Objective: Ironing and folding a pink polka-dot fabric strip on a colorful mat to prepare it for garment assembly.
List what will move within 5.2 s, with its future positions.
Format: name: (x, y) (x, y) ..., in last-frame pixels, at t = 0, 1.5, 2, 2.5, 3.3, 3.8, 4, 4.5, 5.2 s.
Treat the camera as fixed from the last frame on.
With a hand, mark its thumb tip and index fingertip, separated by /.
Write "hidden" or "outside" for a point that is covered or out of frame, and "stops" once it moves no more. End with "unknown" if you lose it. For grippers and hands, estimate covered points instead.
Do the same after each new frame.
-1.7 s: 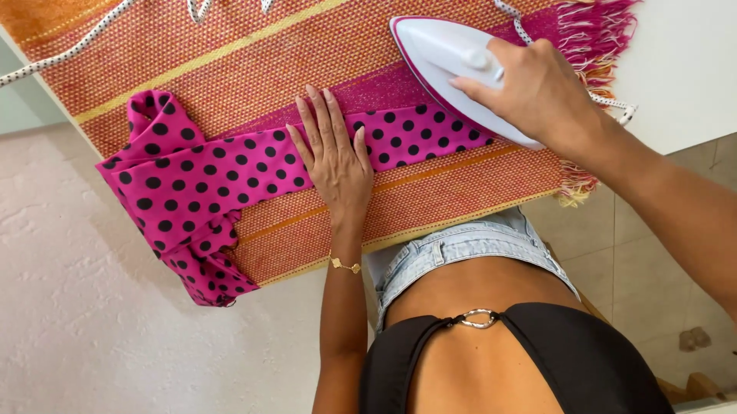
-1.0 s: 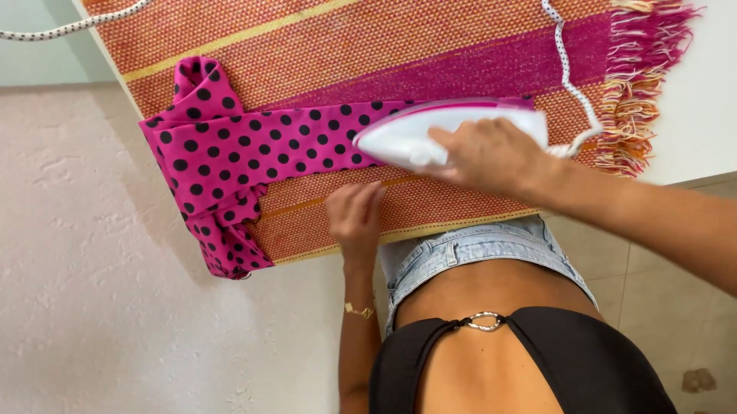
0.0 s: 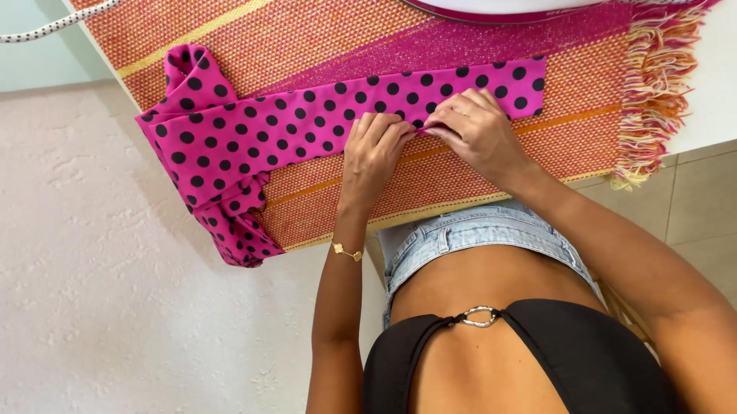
white and pink iron: (507, 8) (507, 8) (507, 8) (507, 8) (507, 8) (507, 8) (507, 8) outside outside
pink polka-dot fabric strip: (305, 124) (299, 127) (299, 127) (300, 129) (388, 219) (294, 163) (356, 148) (349, 171) (354, 166)
left hand: (413, 131)/(411, 129) (410, 141)/(403, 133) (419, 144)/(414, 128) (419, 134)/(415, 128) (418, 196)/(422, 182) (394, 171)/(382, 159) (339, 169)/(342, 170) (423, 203)/(434, 201) (423, 178)/(427, 169)
right hand: (429, 128)/(432, 124) (440, 140)/(433, 124) (442, 135)/(436, 127) (439, 129)/(434, 120) (478, 183)/(471, 186) (538, 101)/(542, 93) (610, 104)/(615, 117) unknown

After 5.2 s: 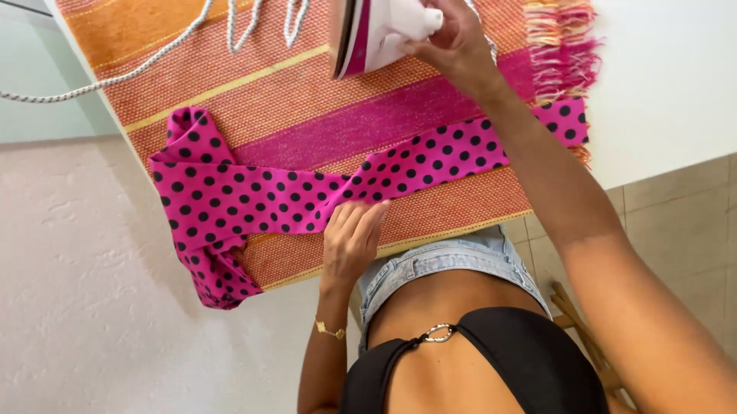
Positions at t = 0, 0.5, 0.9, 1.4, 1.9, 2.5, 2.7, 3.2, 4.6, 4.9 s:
pink polka-dot fabric strip: (322, 199) (322, 199) (411, 205) (364, 326) (440, 188) (373, 186) (371, 181) stops
left hand: (383, 210)/(385, 202) (464, 159)/(440, 130) (654, 208)/(602, 207) (183, 316)/(110, 249) (280, 209)/(258, 193) (359, 159)/(352, 142) (354, 155)/(350, 144) (348, 155)/(349, 154) (344, 145)/(337, 150) (344, 148)/(338, 148)
right hand: (404, 43)/(404, 6) (513, 77)/(541, 26) (483, 255)/(488, 211) (539, 324)/(510, 310) (519, 132)/(519, 122) (376, 151)/(375, 135) (375, 149)/(375, 139) (377, 147)/(378, 144) (362, 153)/(362, 153) (359, 144)/(361, 143)

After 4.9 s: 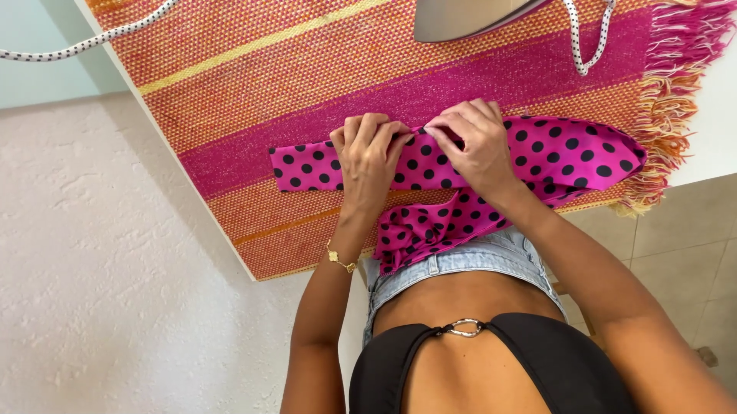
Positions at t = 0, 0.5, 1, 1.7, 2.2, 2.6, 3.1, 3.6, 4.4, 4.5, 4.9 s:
left hand: (410, 131)/(402, 131) (409, 131)/(402, 131) (411, 137)/(404, 136) (413, 132)/(404, 131) (409, 126)/(402, 125) (411, 141)/(410, 133) (414, 143)/(411, 137) (415, 139)/(408, 141) (407, 138)/(407, 132) (406, 138)/(407, 133) (421, 146)/(412, 133)
right hand: (428, 127)/(430, 126) (420, 128)/(424, 123) (425, 131)/(423, 128) (420, 132)/(425, 127) (411, 151)/(419, 134) (416, 146)/(423, 134) (420, 143)/(423, 132) (422, 140)/(426, 134) stops

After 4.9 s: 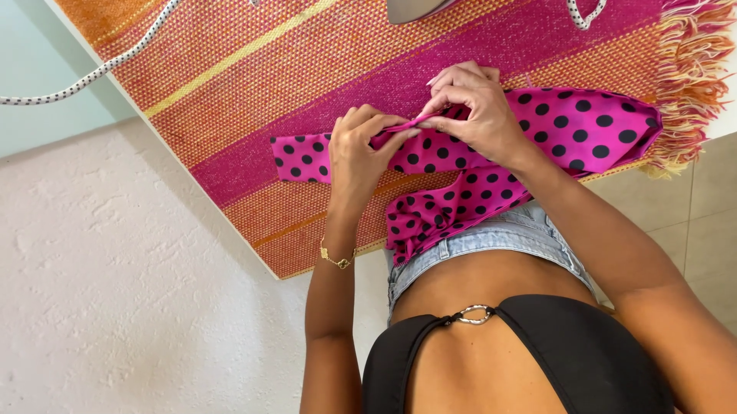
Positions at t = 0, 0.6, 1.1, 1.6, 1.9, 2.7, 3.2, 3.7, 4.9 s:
pink polka-dot fabric strip: (447, 155) (452, 154) (453, 156) (452, 154) (452, 155) (459, 156) (460, 158) (460, 158) (473, 167)

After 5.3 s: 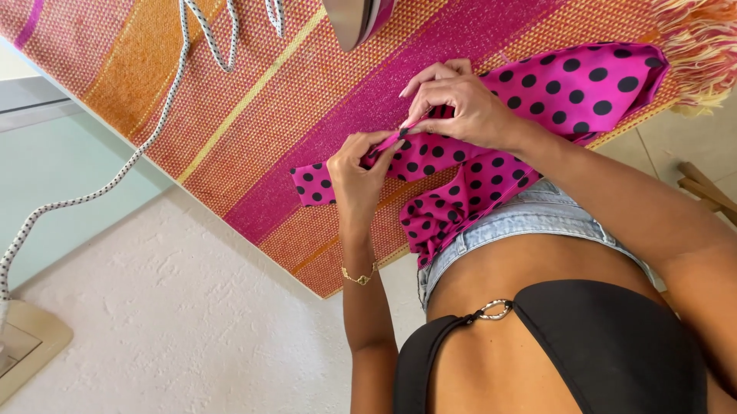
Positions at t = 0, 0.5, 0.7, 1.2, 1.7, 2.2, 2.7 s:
pink polka-dot fabric strip: (465, 159) (466, 160) (466, 160) (468, 161) (468, 164) (468, 164) (470, 180)
left hand: (403, 145)/(394, 129) (396, 137)/(392, 131) (398, 137)/(390, 133) (392, 137)/(389, 132) (390, 135)/(387, 130) (393, 136)/(384, 132) (388, 132)/(379, 133)

